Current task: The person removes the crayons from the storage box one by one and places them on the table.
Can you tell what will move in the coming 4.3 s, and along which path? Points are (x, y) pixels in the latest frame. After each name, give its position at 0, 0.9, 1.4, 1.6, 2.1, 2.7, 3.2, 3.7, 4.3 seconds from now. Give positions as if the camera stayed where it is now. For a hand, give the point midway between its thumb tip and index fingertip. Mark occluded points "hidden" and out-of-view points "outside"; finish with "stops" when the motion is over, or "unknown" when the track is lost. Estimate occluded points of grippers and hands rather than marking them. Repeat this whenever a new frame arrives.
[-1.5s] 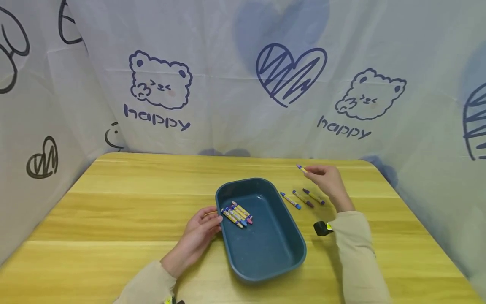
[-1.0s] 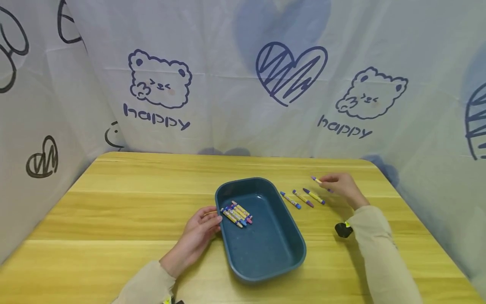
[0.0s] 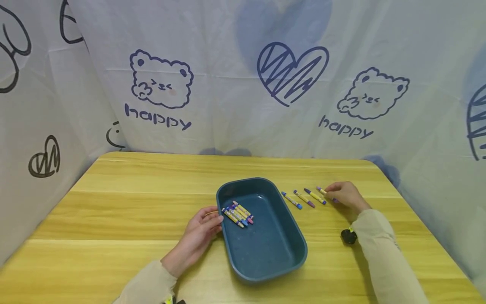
right hand: (319, 191) (319, 190) (311, 179) (302, 176) (273, 175) (247, 186) (244, 192) (241, 197) (238, 200)

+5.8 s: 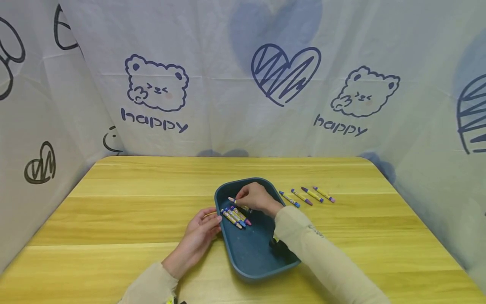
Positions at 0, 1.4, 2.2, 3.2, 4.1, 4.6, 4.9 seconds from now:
pale peach crayon with yellow wrapper: (240, 204) (243, 181) (279, 169) (317, 185) (338, 194) stops
right hand: (235, 200) (238, 177) (272, 166) (309, 179) (329, 188) stops

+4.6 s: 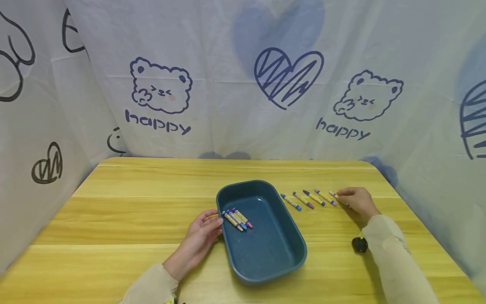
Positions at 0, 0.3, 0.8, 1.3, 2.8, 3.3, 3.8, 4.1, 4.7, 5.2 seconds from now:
pink crayon with yellow wrapper: (242, 218) (242, 218) (242, 218) (242, 218) (242, 218) (242, 218) (241, 219) (241, 218) (241, 204) (252, 189)
right hand: (331, 194) (331, 194) (332, 191) (319, 179) (241, 196) (238, 205) (236, 213) (236, 211) (235, 199) (246, 184)

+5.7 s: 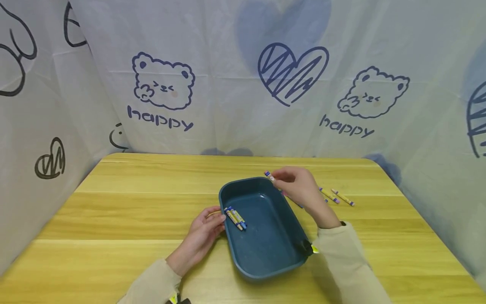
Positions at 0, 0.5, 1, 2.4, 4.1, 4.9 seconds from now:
pink crayon with yellow wrapper: (276, 182) (297, 186) (307, 196) (324, 221) stops
right hand: (269, 177) (289, 182) (300, 190) (313, 213) (313, 212) (293, 190)

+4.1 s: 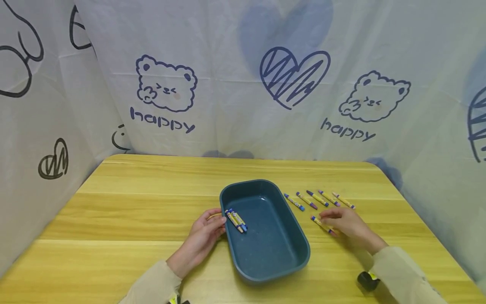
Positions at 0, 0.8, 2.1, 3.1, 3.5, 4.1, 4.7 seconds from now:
blue crayon with yellow wrapper: (239, 220) (239, 220) (239, 220) (239, 219) (240, 217) (241, 211) (243, 187)
right hand: (314, 215) (294, 193) (240, 202) (234, 212) (235, 210) (235, 203) (239, 182)

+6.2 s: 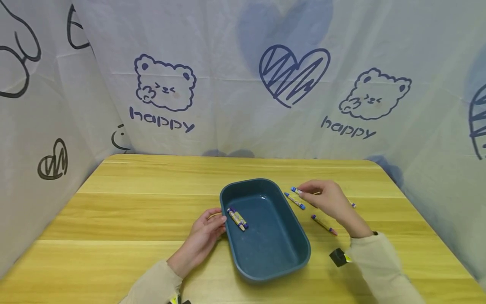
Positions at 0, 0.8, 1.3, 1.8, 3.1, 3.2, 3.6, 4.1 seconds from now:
blue crayon with yellow wrapper: (303, 195) (326, 206) (337, 218) (338, 220) (337, 222) (337, 222) (337, 222) hidden
right hand: (294, 191) (316, 200) (324, 211) (326, 213) (318, 197) (313, 194) (288, 189) (251, 192)

